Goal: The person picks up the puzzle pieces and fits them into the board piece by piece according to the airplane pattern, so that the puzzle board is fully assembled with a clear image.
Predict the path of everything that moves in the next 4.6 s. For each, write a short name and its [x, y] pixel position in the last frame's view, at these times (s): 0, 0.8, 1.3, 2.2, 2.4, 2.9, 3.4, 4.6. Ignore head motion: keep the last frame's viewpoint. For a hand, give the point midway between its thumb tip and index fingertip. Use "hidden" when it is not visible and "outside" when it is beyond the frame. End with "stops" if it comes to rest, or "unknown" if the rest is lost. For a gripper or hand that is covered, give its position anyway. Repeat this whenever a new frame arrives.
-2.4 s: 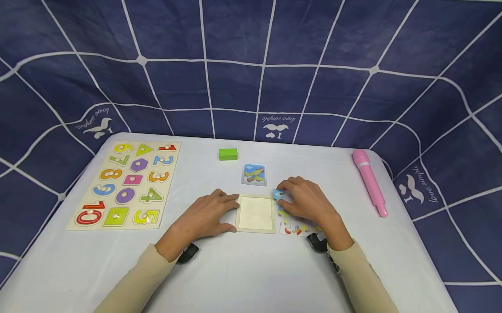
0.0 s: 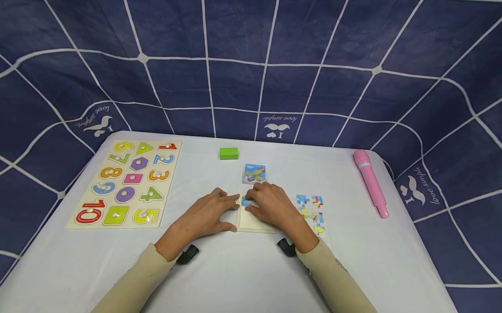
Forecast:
blue sky edge puzzle piece: [302, 200] hidden hidden [302, 200] [302, 200] [300, 197] [293, 193] [266, 196]
right hand: [243, 205] [271, 196] [287, 198] [304, 201] [303, 201] [301, 199] [292, 196] [265, 200]

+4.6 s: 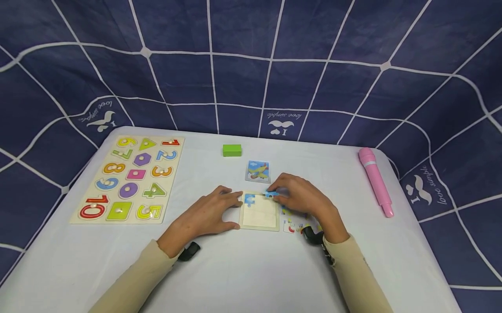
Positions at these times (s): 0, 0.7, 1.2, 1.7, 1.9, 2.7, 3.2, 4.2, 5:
blue sky edge puzzle piece: [270, 194] [261, 198] stops
right hand: [269, 198] [261, 203] [259, 205] [258, 205] [259, 206] [278, 200] [291, 199] [312, 199] [320, 202]

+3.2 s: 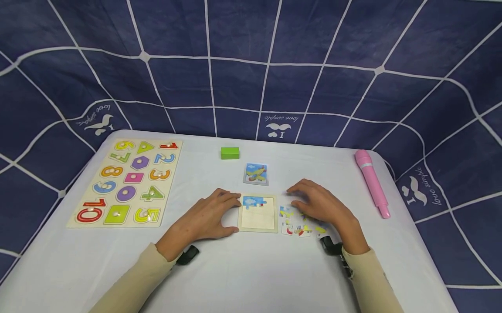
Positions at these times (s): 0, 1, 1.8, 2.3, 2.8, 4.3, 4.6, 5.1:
corner puzzle piece with red airplane tail: [318, 200] [318, 200] [319, 200] [319, 200] [315, 199] [289, 198] [285, 197] [275, 201]
right hand: [289, 201] [310, 201] [317, 204] [318, 205] [314, 203] [288, 202] [282, 202] [274, 205]

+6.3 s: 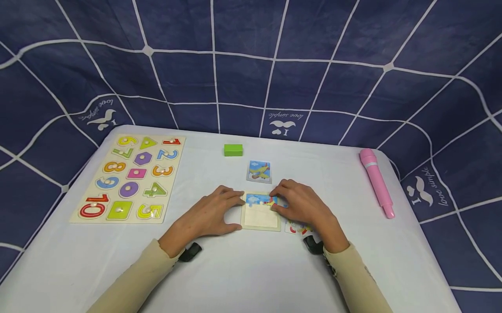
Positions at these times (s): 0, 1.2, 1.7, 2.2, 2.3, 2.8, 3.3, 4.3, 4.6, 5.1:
blue and yellow edge puzzle piece: [289, 210] [289, 210] [289, 210] [289, 210] [290, 210] [290, 210] [289, 210] [278, 206] [274, 205] [272, 202]
right hand: [269, 205] [278, 207] [284, 210] [288, 214] [288, 213] [288, 213] [288, 211] [278, 208] [275, 207] [270, 206]

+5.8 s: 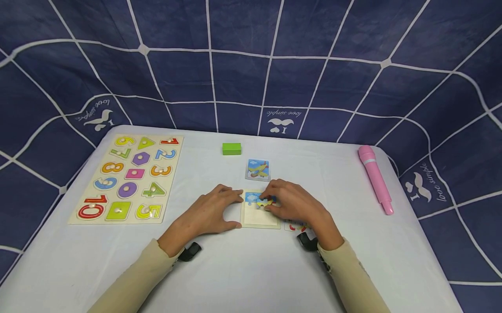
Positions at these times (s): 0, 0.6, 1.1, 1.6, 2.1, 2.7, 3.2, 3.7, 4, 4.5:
blue and yellow edge puzzle piece: [264, 203] [254, 207] [251, 208] stops
right hand: [261, 206] [254, 210] [249, 213] [249, 212] [249, 212] [260, 207] [275, 206] [289, 205] [294, 206] [302, 210]

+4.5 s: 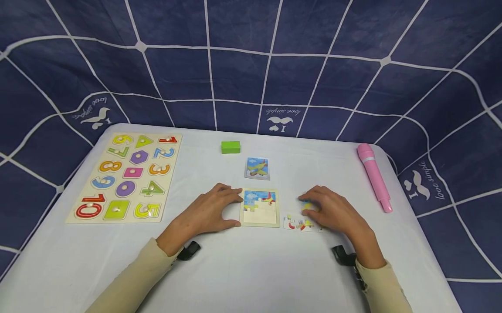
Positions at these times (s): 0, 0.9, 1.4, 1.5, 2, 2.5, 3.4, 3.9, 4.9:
center puzzle piece with yellow airplane body: [307, 207] [306, 207] [297, 205] [296, 205] [287, 204] [279, 204] [264, 206] stops
right hand: [301, 209] [303, 211] [294, 209] [293, 209] [284, 208] [275, 208] [258, 210] stops

